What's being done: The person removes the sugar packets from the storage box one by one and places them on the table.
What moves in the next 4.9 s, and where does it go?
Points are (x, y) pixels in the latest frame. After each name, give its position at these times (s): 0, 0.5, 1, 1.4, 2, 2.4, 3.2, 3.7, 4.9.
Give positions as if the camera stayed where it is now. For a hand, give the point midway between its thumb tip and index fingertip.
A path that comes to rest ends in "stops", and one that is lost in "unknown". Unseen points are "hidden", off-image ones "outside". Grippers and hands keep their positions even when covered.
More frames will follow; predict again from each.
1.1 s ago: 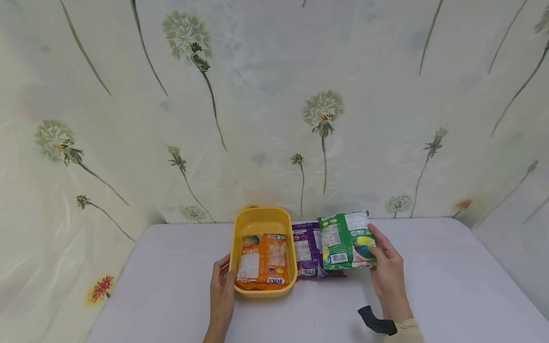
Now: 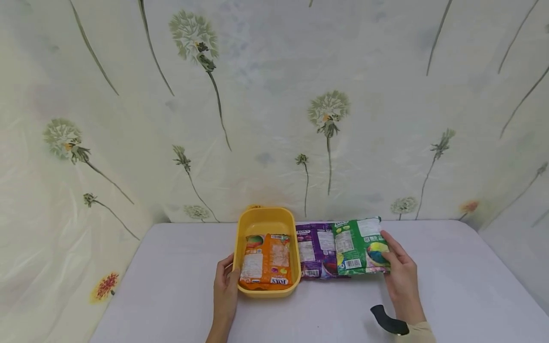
right hand: (389, 236) (390, 240) (393, 241) (394, 243) (393, 247) (392, 247) (399, 239) (389, 235) (326, 231)

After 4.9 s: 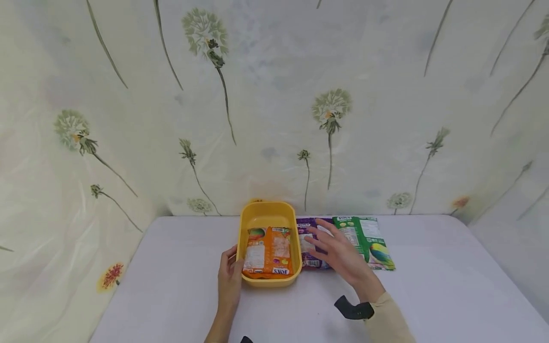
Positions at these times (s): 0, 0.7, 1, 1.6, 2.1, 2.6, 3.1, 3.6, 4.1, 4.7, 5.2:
right hand: (327, 224) (295, 226) (288, 228) (285, 234) (281, 238) (282, 237) (281, 239) (278, 243) (279, 241) (281, 237) (284, 233)

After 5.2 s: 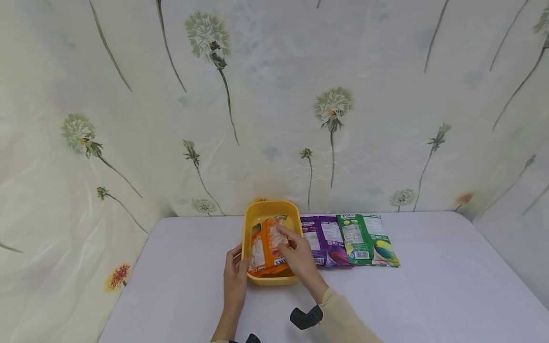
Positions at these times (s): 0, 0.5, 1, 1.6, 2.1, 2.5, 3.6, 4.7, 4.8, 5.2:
orange candy packet: (271, 247) (271, 245) (277, 245) (281, 246) (285, 247) (288, 249) (297, 254) (302, 259) stops
right hand: (288, 232) (292, 231) (300, 230) (305, 231) (308, 232) (311, 234) (321, 239) (326, 244) stops

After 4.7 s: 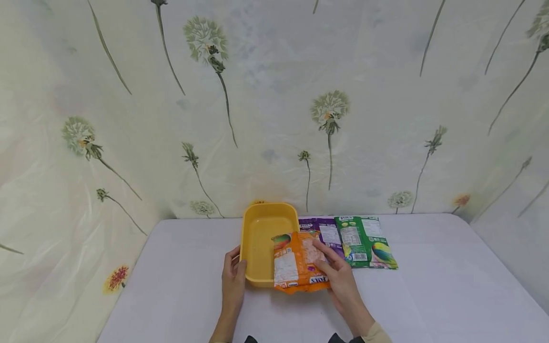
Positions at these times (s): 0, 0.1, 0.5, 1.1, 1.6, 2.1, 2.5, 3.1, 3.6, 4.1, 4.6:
orange candy packet: (300, 261) (301, 262) (302, 264) (304, 265) (308, 268) (313, 273) (320, 276) (328, 279) (332, 280) (335, 284) (334, 290)
right hand: (323, 246) (324, 247) (325, 248) (328, 250) (332, 252) (336, 256) (343, 260) (351, 262) (355, 265) (359, 267) (356, 272)

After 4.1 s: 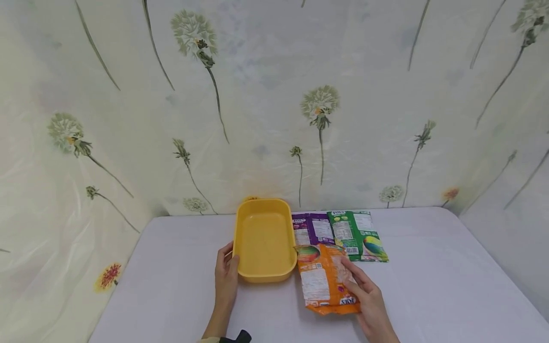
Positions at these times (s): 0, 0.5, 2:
right hand: (350, 261) (348, 266) (354, 273)

